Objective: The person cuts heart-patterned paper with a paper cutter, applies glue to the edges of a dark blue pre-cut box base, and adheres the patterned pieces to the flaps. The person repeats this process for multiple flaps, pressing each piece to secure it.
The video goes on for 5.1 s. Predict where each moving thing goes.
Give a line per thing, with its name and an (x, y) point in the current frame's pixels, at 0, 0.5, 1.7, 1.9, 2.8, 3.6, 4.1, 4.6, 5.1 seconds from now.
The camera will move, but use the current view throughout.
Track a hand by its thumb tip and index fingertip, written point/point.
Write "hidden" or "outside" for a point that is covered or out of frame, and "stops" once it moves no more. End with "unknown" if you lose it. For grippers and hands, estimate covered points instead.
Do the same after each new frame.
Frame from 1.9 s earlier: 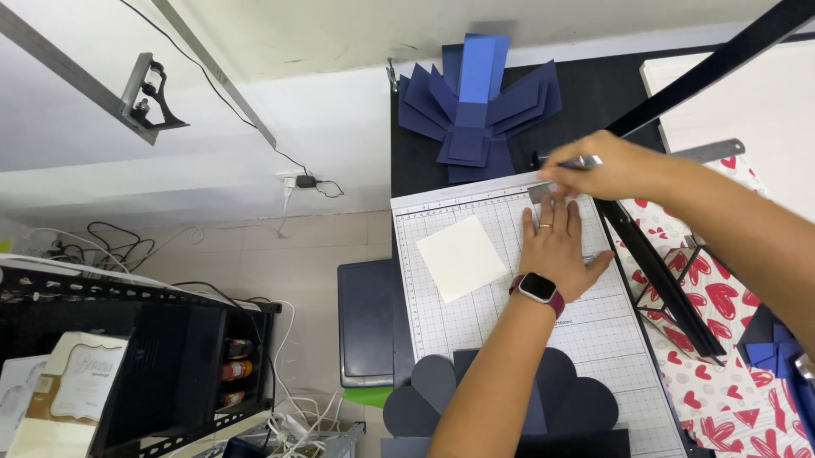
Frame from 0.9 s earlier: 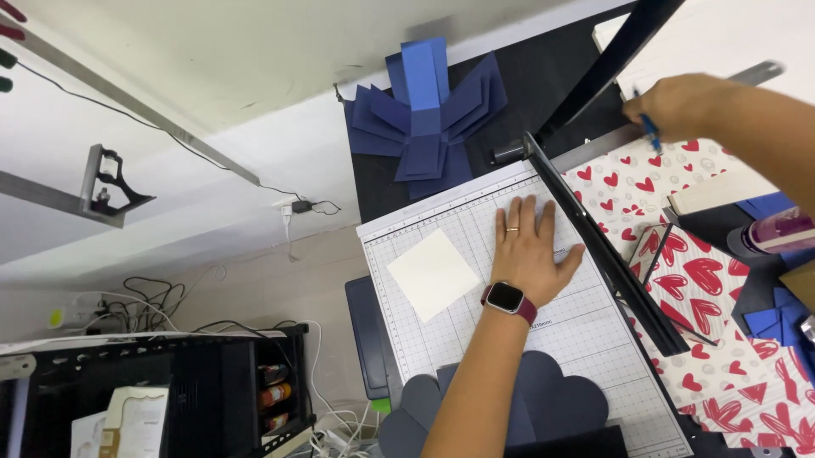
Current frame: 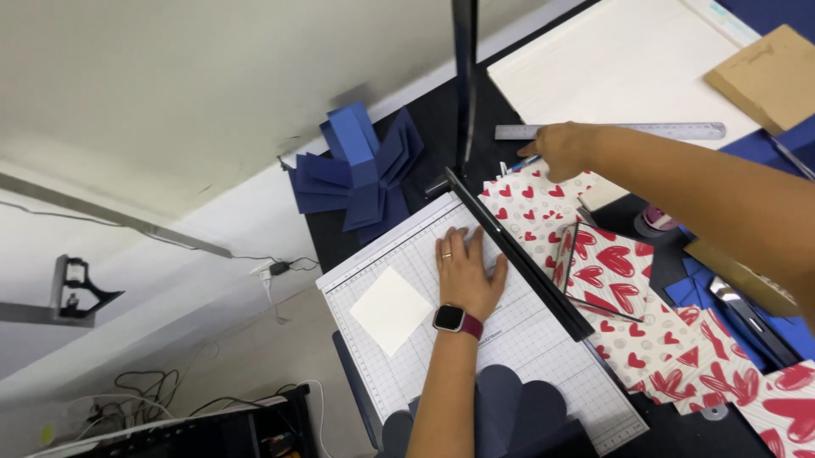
blue pen: (523, 164) (531, 157) (488, 163) (489, 163) (488, 162) (702, 332) stops
heart-patterned paper piece: (522, 201) (514, 205) (420, 230) (419, 232) (420, 235) (461, 251) (486, 248) (484, 248) (476, 255)
black paper cutter blade arm: (465, 45) (465, 45) (465, 45) (465, 45) (465, 45) (465, 45) (556, 147) (745, 360) (607, 218)
left hand: (503, 258)/(481, 230) (468, 258)/(467, 251) (502, 256)/(469, 223) (502, 257)/(469, 223) (504, 256)/(467, 223) (464, 249)/(461, 224) (468, 245)/(460, 221) (466, 244)/(456, 220) (456, 247)/(450, 220)
right hand: (550, 174)/(529, 154) (538, 178)/(542, 171) (485, 182)/(487, 162) (487, 182)/(489, 162) (488, 181)/(491, 165) (720, 317)/(673, 270) unknown

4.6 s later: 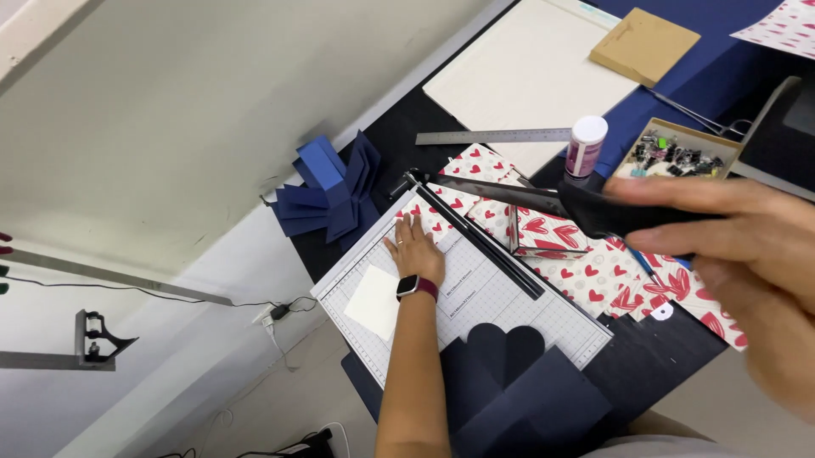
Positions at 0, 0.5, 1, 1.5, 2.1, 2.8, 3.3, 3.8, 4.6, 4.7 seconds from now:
heart-patterned paper piece: (424, 216) (419, 222) (420, 222) (422, 226) (454, 265) (464, 274) (511, 231) (464, 405) (465, 424) (465, 425)
black paper cutter blade arm: (548, 201) (532, 183) (522, 200) (558, 287) (431, 143) stops
heart-patterned box lid: (550, 232) (547, 227) (568, 220) stops
dark blue box base with heart-shaped flaps: (490, 388) (490, 388) (490, 388) (490, 388) (490, 388) (490, 388) (463, 432) (497, 442) outside outside
left hand: (429, 236)/(417, 218) (421, 240)/(411, 219) (425, 243)/(413, 221) (428, 248)/(416, 221) (473, 283)/(443, 258) (501, 376)/(459, 341) (515, 337)/(486, 299) outside/(387, 430) outside/(438, 450) outside/(439, 449)
right hand: (701, 255)/(636, 242) (541, 249)/(508, 244) (678, 248)/(634, 276) (681, 396)/(675, 359) (552, 156)/(538, 165) (499, 254)/(502, 246) (538, 225)/(544, 225) (498, 389)/(498, 390) (495, 417)/(492, 399) (496, 416)/(491, 398)

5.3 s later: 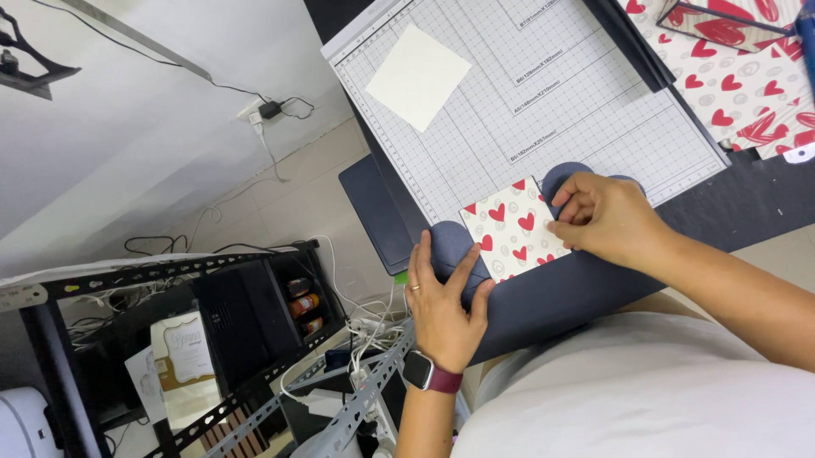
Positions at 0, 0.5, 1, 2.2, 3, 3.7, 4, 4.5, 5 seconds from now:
heart-patterned paper piece: (514, 229) (519, 228) (519, 227) (519, 229) (512, 156) outside outside stops
dark blue box base with heart-shaped flaps: (535, 277) (554, 271) (558, 271) (552, 278) (566, 235) (563, 222) (557, 213) stops
left hand: (491, 281)/(477, 249) (497, 278)/(481, 247) (494, 277)/(483, 247) (482, 275)/(482, 249) (489, 167)/(492, 151) (559, 37)/(519, 0) outside stops
right hand: (561, 231)/(557, 211) (564, 230)/(564, 210) (553, 230)/(564, 216) (554, 229)/(564, 217) (584, 188)/(592, 165) (595, 190)/(596, 191) (599, 187)/(604, 190) stops

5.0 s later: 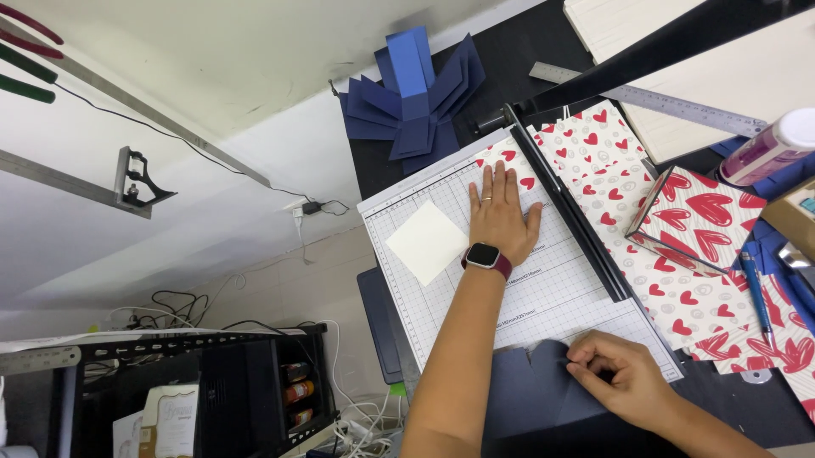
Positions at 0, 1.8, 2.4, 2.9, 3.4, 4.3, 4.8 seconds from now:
heart-patterned paper piece: (509, 172) (517, 179) (525, 205) (589, 323) (714, 316) (485, 397) (484, 394)
black paper cutter blade arm: (672, 41) (632, 278) (611, 11) (587, 60) stops
dark blue box base with heart-shaped flaps: (525, 394) (526, 407) (526, 407) (527, 420) (514, 429) (498, 436) (499, 437)
left hand: (539, 202)/(511, 170) (539, 204)/(514, 173) (564, 243)/(530, 198) (604, 372)/(583, 319) (511, 452)/(508, 423) (466, 428)/(458, 398) (463, 421)/(458, 394)
right hand: (569, 366)/(573, 369) (762, 451)/(757, 399) outside (621, 315)/(624, 286) (766, 393)/(762, 382) (526, 409)/(532, 397) (522, 404)/(531, 395)

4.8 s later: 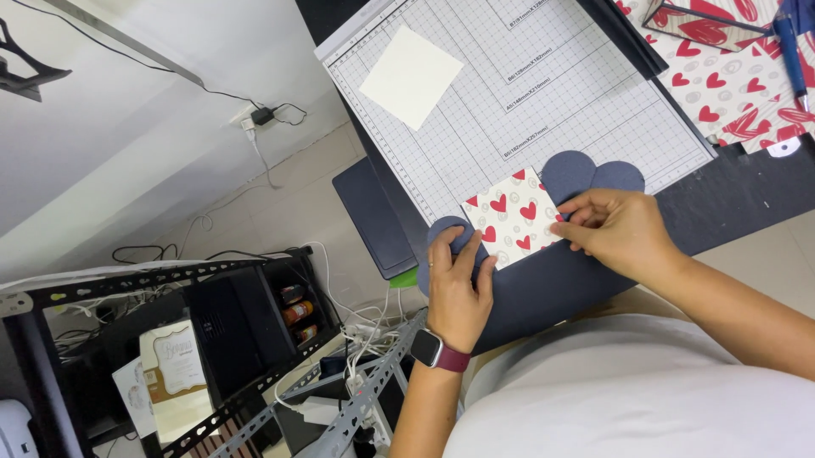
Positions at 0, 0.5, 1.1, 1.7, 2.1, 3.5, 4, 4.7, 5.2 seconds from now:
steel ruler: outside outside outside outside outside hidden (810, 66) (591, 289) (591, 298)
heart-patterned paper piece: (513, 218) (512, 218) (513, 218) (567, 185) (644, 135) stops
dark blue box base with heart-shaped flaps: (531, 263) (530, 263) (531, 262) (534, 256) (537, 246) (536, 257) (532, 254) (543, 259) (539, 262)
left hand: (490, 256)/(480, 232) (490, 258)/(476, 234) (493, 258)/(478, 235) (498, 258)/(483, 231) (515, 260)/(483, 232) (524, 258)/(497, 233) stops
right hand: (550, 228)/(558, 218) (558, 234)/(558, 216) (560, 233)/(558, 216) (611, 193)/(609, 175) (747, 80)/(745, 71) unknown

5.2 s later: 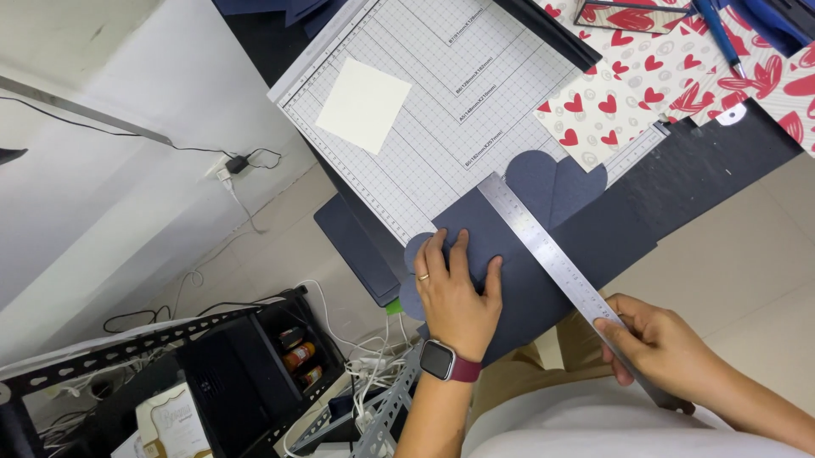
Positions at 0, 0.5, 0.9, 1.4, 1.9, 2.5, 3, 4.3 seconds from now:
steel ruler: (573, 282) (574, 284) (574, 283) (576, 285) (576, 281) (576, 280) (706, 166) outside
left hand: (494, 257)/(465, 233) (495, 257)/(465, 234) (495, 257)/(465, 232) (496, 257)/(465, 233) (496, 254)/(466, 230) (496, 253)/(466, 230) (499, 253)/(469, 231) (536, 243)/(473, 214)
right hand: (599, 323)/(604, 347) (596, 322)/(598, 340) (597, 321)/(592, 332) (598, 322)/(592, 333) (598, 319)/(591, 330) (597, 316)/(592, 329) (719, 223)/(720, 211) unknown

